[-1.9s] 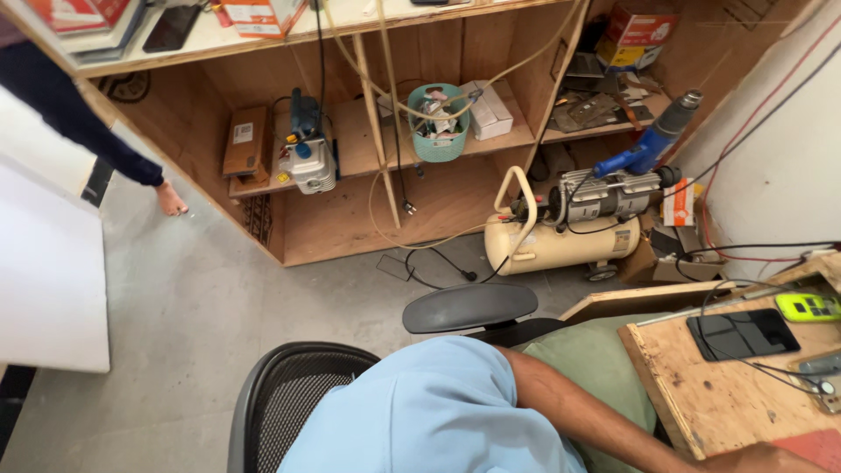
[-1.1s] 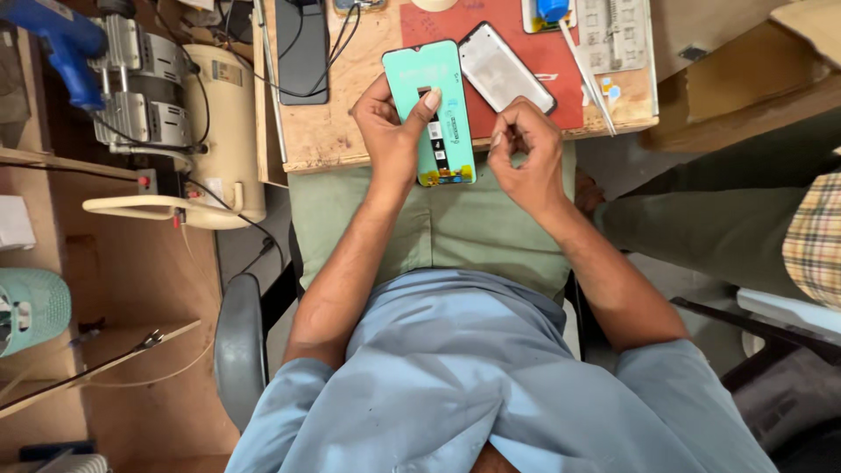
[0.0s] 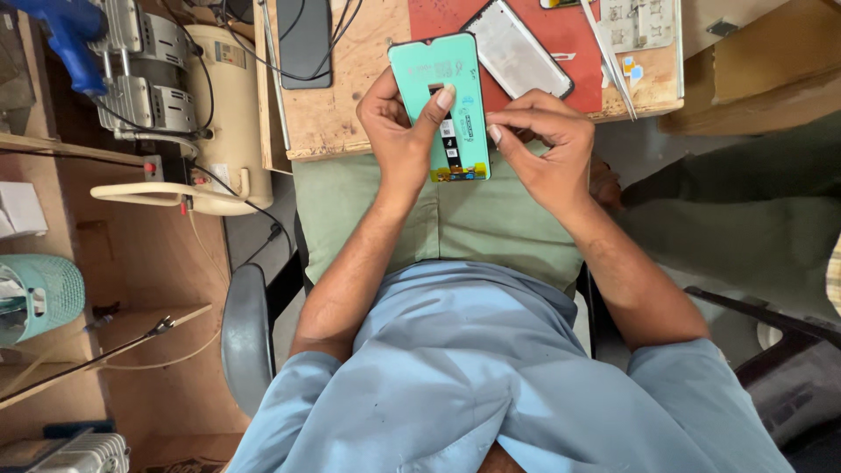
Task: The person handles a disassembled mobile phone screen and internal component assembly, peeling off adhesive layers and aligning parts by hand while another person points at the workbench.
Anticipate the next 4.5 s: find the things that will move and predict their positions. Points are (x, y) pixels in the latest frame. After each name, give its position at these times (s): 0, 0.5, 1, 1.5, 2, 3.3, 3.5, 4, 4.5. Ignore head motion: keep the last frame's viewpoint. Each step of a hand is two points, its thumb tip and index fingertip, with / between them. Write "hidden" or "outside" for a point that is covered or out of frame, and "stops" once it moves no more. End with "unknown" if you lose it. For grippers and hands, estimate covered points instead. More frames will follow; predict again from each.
phone screen with mint-green backing: (443, 109) (444, 108) (447, 107) (441, 113) (425, 102) (435, 111) (434, 110) (418, 101) (415, 97)
left hand: (448, 89)/(436, 68) (452, 91)/(439, 80) (453, 90)/(441, 82) (445, 95)/(435, 80) (420, 81)/(413, 63) (443, 92)/(427, 74) (441, 92)/(425, 73) (411, 79)/(402, 61) (407, 77)/(396, 58)
right hand: (495, 128)/(490, 112) (492, 124)/(501, 123) (493, 129)/(502, 124) (512, 159)/(515, 152) (516, 124)/(517, 134) (486, 133)/(495, 132) (490, 132)/(501, 131) (517, 139)/(521, 141) (484, 145)/(477, 133)

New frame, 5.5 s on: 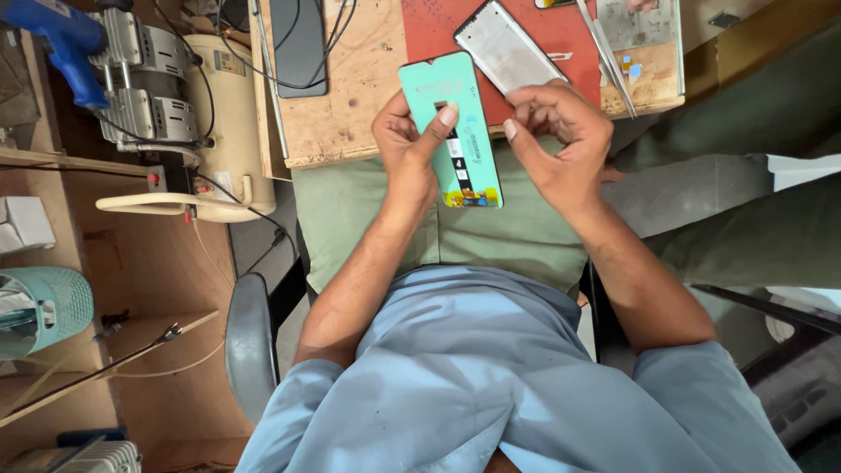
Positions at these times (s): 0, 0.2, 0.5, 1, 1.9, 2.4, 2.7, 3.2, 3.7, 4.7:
phone screen with mint-green backing: (452, 131) (467, 143) (471, 150) (469, 149) (440, 130) (413, 132) (416, 153) (416, 157) (418, 152) (417, 163)
left hand: (453, 111)/(445, 94) (470, 123)/(465, 101) (477, 128)/(471, 102) (478, 128)/(469, 116) (438, 108)/(430, 91) (410, 100)/(418, 92) (426, 127)/(431, 116) (436, 134)/(433, 128) (440, 132)/(436, 121) (430, 134)/(431, 124)
right hand: (515, 121)/(515, 115) (515, 118)/(510, 109) (514, 119)/(512, 110) (513, 122)/(513, 113) (549, 115)/(547, 123) (538, 78)/(538, 92) (475, 113)/(472, 110) (452, 115)/(448, 107) (457, 118)/(459, 114) (466, 108)/(463, 109)

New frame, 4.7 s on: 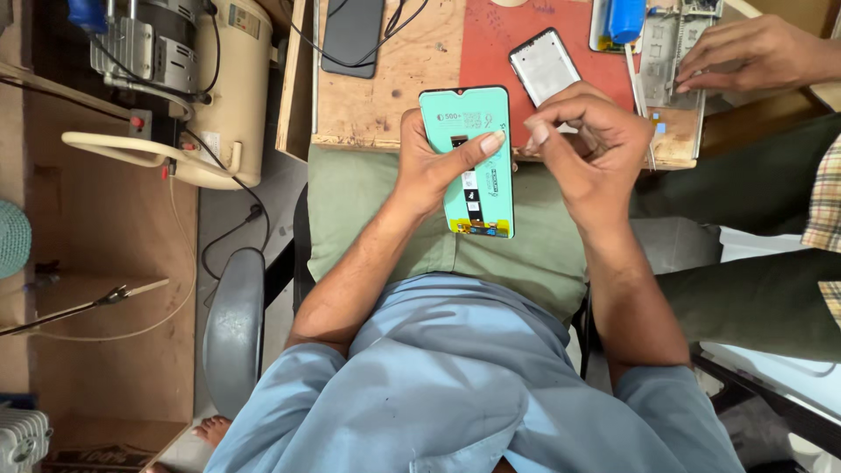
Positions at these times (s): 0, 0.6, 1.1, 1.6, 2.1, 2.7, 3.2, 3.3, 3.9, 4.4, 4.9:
left hand: (495, 138)/(495, 129) (500, 145)/(499, 135) (498, 151)/(499, 148) (499, 151)/(497, 146) (497, 157)/(501, 154) (501, 155)/(502, 146) (500, 148)/(495, 138) (500, 147)/(495, 138) (499, 150)/(497, 146) (499, 148)/(498, 143) (491, 140)/(492, 134)
right hand: (537, 121)/(534, 121) (517, 135)/(515, 127) (515, 148)/(516, 139) (517, 144)/(517, 136) (517, 157)/(516, 146) (521, 149)/(520, 135) (516, 142)/(529, 140) (518, 142)/(530, 139) (520, 146)/(523, 145) (536, 155)/(533, 156) (544, 129)/(542, 148)

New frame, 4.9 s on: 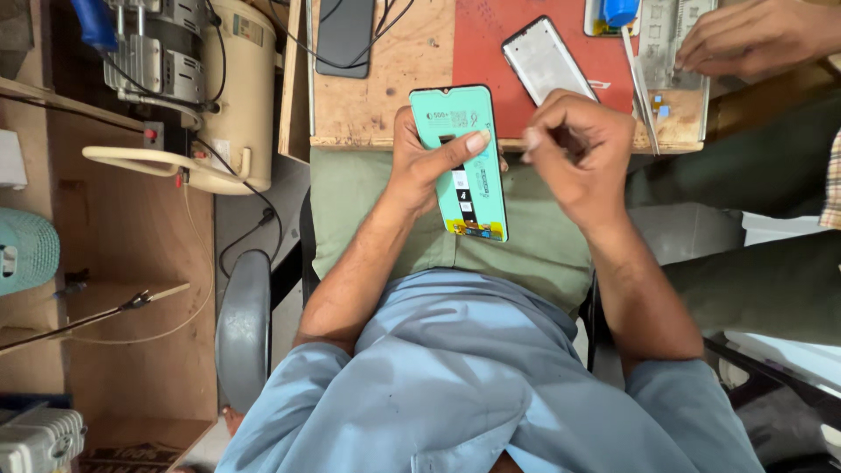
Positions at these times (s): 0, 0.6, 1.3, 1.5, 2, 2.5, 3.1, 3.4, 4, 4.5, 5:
phone screen with mint-green backing: (461, 166) (468, 163) (467, 165) (466, 166) (467, 167) (469, 165) (468, 153) (483, 144) (521, 128) (521, 139) (515, 136)
left hand: (484, 142)/(485, 136) (495, 147)/(492, 138) (491, 144)/(488, 140) (492, 145)/(489, 141) (495, 151)/(489, 147) (496, 144)/(495, 142) (493, 135)/(488, 126) (468, 122)/(465, 98) (440, 113)/(450, 106) (438, 132)/(439, 137) (441, 130)/(428, 136)
right hand: (536, 129)/(535, 148) (513, 145)/(517, 142) (518, 144)/(518, 142) (513, 149)/(511, 144) (512, 154)/(519, 153) (514, 146)/(526, 147) (483, 169)/(492, 109) (498, 146)/(505, 103) (523, 135)/(534, 85) (528, 145)/(531, 101) (520, 142)/(526, 92)

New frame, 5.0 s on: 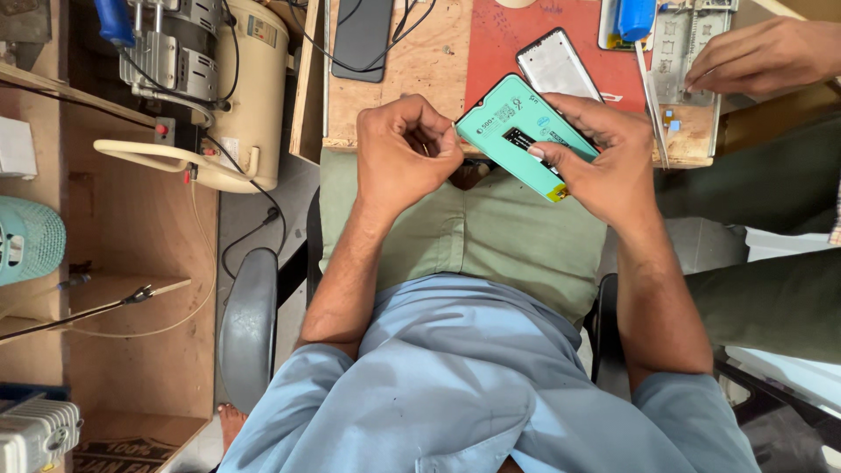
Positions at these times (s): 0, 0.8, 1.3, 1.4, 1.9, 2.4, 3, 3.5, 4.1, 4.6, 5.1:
phone screen with mint-green backing: (528, 139) (538, 131) (540, 126) (538, 125) (532, 128) (520, 133) (531, 137) (538, 130) (534, 123) (517, 121) (515, 123)
left hand: (454, 131)/(440, 137) (423, 112)/(428, 133) (470, 121)/(479, 114) (467, 119)/(474, 115) (461, 117)/(466, 117) (446, 124)/(442, 128) (427, 101)/(431, 122) (479, 120)/(487, 116) (480, 126)/(482, 126) (466, 121)/(464, 125) (466, 121)/(460, 122)
right hand: (533, 146)/(541, 96) (542, 139)/(554, 85) (541, 134)/(558, 79) (541, 132)/(558, 79) (535, 136)/(553, 83) (522, 141)/(534, 87) (532, 145)/(533, 93) (539, 137)/(537, 89) (535, 134)/(550, 82) (519, 129)/(537, 78) (517, 129)/(540, 78)

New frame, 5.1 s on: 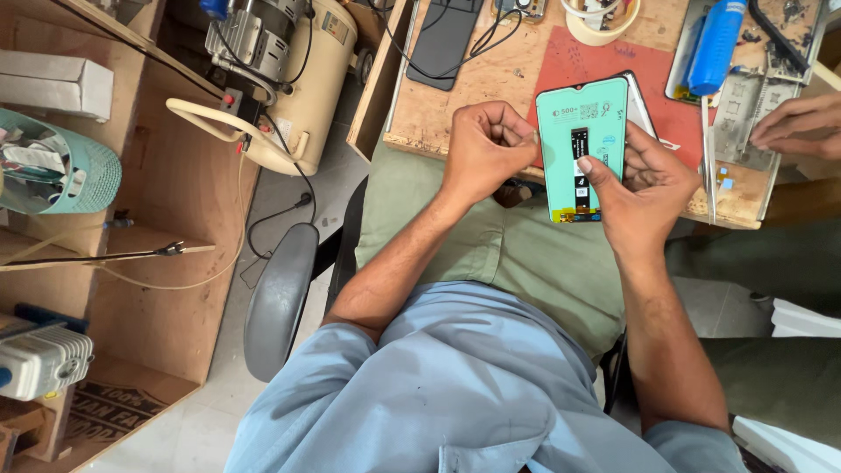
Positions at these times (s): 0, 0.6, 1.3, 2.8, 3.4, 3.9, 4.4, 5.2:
left hand: (533, 142)/(528, 141) (509, 110)/(508, 134) (528, 115)/(537, 109) (507, 118)/(499, 110) (458, 90)/(464, 97) (484, 92)/(478, 122) (524, 127)/(530, 120) (514, 127)/(508, 126)
right hand: (584, 157)/(615, 114) (595, 157)/(623, 112) (582, 162)/(607, 119) (575, 166)/(598, 123) (575, 168)/(597, 125) (579, 167)/(602, 123) (582, 164)/(607, 121) (572, 166)/(595, 124)

